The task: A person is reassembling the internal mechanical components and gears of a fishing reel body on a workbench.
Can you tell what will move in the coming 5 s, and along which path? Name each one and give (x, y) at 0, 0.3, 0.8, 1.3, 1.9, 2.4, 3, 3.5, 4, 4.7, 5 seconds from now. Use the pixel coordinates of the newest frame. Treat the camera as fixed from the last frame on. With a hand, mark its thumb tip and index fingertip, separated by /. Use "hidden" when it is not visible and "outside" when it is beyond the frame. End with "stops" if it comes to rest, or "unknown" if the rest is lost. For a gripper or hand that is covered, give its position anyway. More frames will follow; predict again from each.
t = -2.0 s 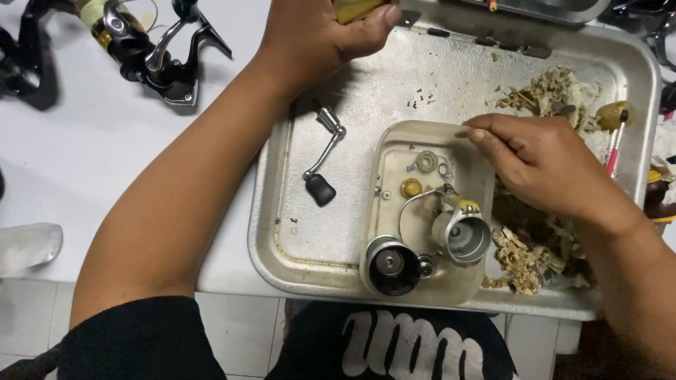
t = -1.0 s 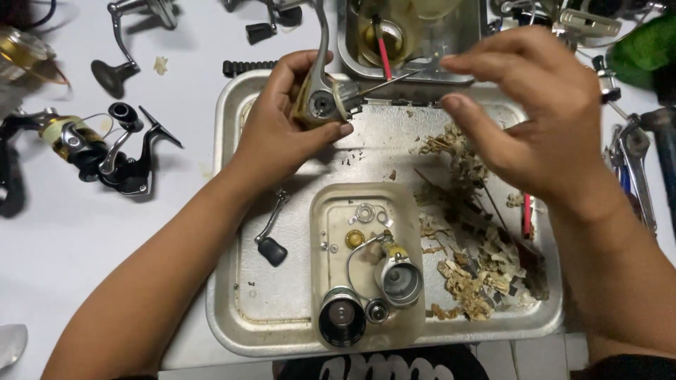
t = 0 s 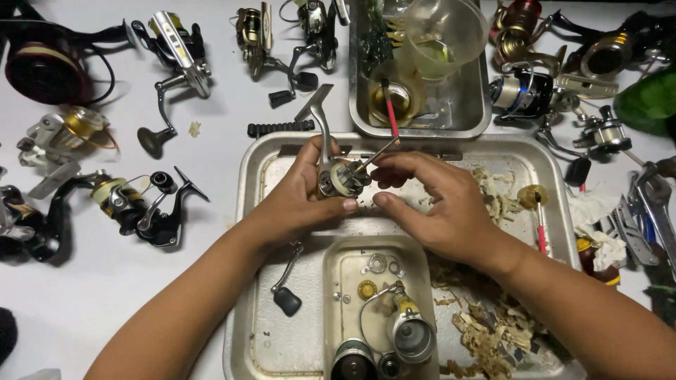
silver and gold fishing reel body with shaft: (338, 177) (345, 184) (344, 186) (342, 188) (342, 190) (346, 192) (346, 197) (348, 204) stops
left hand: (355, 203)/(345, 149) (360, 204)/(351, 163) (354, 201)/(350, 171) (356, 202)/(349, 171) (355, 207)/(350, 175) (363, 211)/(359, 169) (359, 215)/(362, 178) (359, 225)/(362, 183) (360, 224)/(359, 181) (362, 227)/(356, 166) (364, 227)/(355, 166)
right hand: (377, 201)/(377, 164) (377, 197)/(380, 184) (367, 205)/(363, 180) (365, 205)/(362, 180) (367, 207)/(361, 185) (369, 208)/(367, 187) (372, 214)/(370, 193) (376, 212)/(379, 204) (376, 210)/(379, 203) (378, 209)/(380, 203) (381, 209)/(381, 204)

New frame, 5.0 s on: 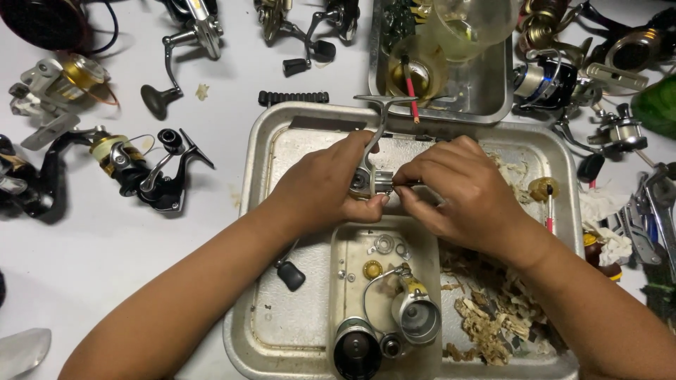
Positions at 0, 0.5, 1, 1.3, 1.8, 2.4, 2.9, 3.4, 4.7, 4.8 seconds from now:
left hand: (377, 207)/(373, 143) (376, 203)/(370, 144) (376, 204)/(371, 146) (376, 202)/(369, 151) (378, 199)/(374, 158) (375, 196)/(374, 165) (375, 198)/(374, 166) (376, 196)/(376, 168) (378, 211)/(386, 173) (380, 209)/(385, 171)
right hand: (399, 188)/(400, 183) (398, 179)/(401, 176) (393, 177)/(400, 177) (395, 179)/(402, 175) (394, 177)/(403, 174) (399, 182)/(402, 177) (394, 182)/(401, 176) (395, 184)/(404, 179) (401, 185)/(414, 186) (402, 185)/(413, 184)

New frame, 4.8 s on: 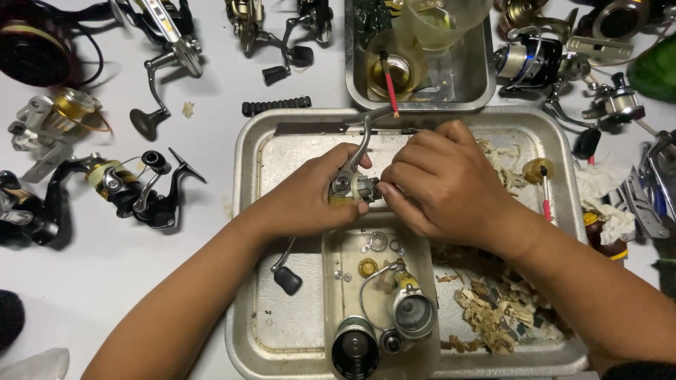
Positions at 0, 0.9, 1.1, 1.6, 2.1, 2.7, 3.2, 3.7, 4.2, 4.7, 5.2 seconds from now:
silver and gold fishing reel body with shaft: (348, 186) (350, 178) (349, 180) (347, 179) (347, 178) (357, 174) (339, 148) (361, 161) stops
left hand: (364, 208)/(368, 170) (364, 200)/(375, 146) (364, 199)/(374, 149) (363, 198)/(373, 151) (361, 198)/(374, 153) (362, 189)/(379, 149) (326, 142)/(370, 145) (357, 178)/(371, 134) (363, 182)/(355, 126) (366, 187)/(359, 135) (360, 176)/(359, 129)
right hand: (382, 183)/(393, 181) (382, 175)/(386, 171) (383, 176)/(389, 175) (382, 178)/(384, 172) (379, 177)/(383, 172) (379, 172)/(391, 168) (386, 176)/(399, 133) (375, 184)/(380, 165) (377, 182)/(373, 149) (373, 188)/(366, 149) (377, 184)/(372, 147)

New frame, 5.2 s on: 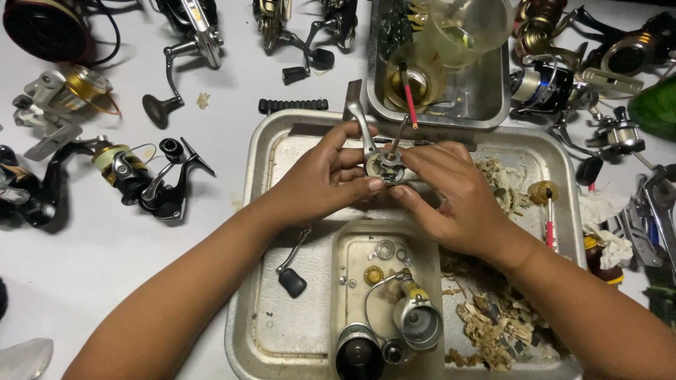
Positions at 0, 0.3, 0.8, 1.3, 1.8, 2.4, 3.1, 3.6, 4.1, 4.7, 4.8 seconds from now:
silver and gold fishing reel body with shaft: (383, 166) (383, 165) (385, 166) (386, 170) (388, 182) (376, 177) (368, 181) (359, 186) stops
left hand: (380, 183)/(380, 137) (378, 179)/(372, 148) (376, 174)/(381, 156) (376, 181)/(390, 140) (378, 195)/(393, 148) (377, 183)/(393, 141) (370, 190)/(385, 140) (371, 200)/(383, 141) stops
right hand: (394, 192)/(393, 155) (397, 189)/(394, 157) (399, 190)/(398, 160) (396, 197)/(396, 159) (393, 212)/(399, 169) (393, 196)/(394, 167) (402, 201)/(413, 150) (392, 180)/(397, 186) (384, 189)/(398, 189) stops

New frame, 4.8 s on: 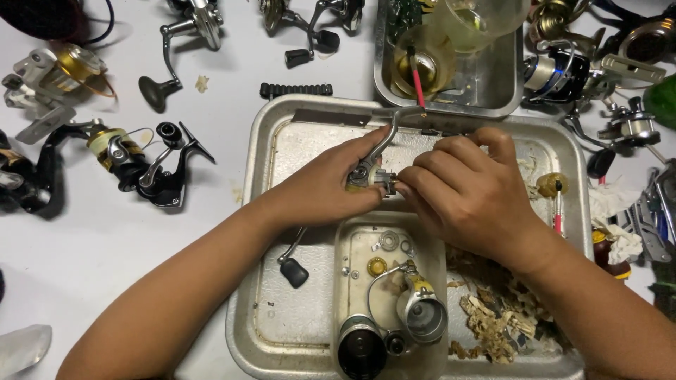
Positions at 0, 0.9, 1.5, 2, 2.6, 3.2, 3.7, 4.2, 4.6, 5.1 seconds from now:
silver and gold fishing reel body with shaft: (367, 177) (377, 150) (383, 162) (378, 166) (376, 167) (379, 169) stops
left hand: (381, 191)/(390, 126) (379, 170)/(384, 106) (389, 187)/(389, 111) (390, 191)/(404, 120) (391, 195)/(412, 138) (389, 196)/(418, 147) (393, 201)/(417, 148) (393, 199)/(417, 146) (390, 197)/(416, 144) (383, 197)/(414, 150)
right hand: (395, 177)/(412, 178) (415, 178)/(457, 102) (418, 166)/(429, 124) (412, 172)/(405, 154) (411, 172)/(405, 158) (414, 174)/(410, 157) stops

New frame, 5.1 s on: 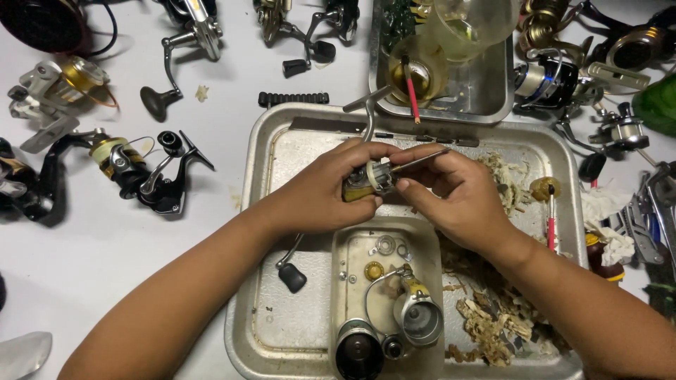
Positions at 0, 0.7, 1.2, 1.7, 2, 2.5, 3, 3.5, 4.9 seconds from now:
left hand: (372, 201)/(402, 155) (370, 207)/(404, 153) (371, 203)/(402, 144) (370, 205)/(401, 146) (373, 203)/(403, 146) (384, 204)/(405, 148) (381, 203)/(409, 152) (378, 204)/(407, 153) (382, 202)/(397, 174)
right hand: (400, 183)/(395, 162) (401, 186)/(402, 168) (396, 174)/(406, 169) (396, 176)/(404, 171) (401, 179)/(403, 173) (397, 183)/(400, 176) stops

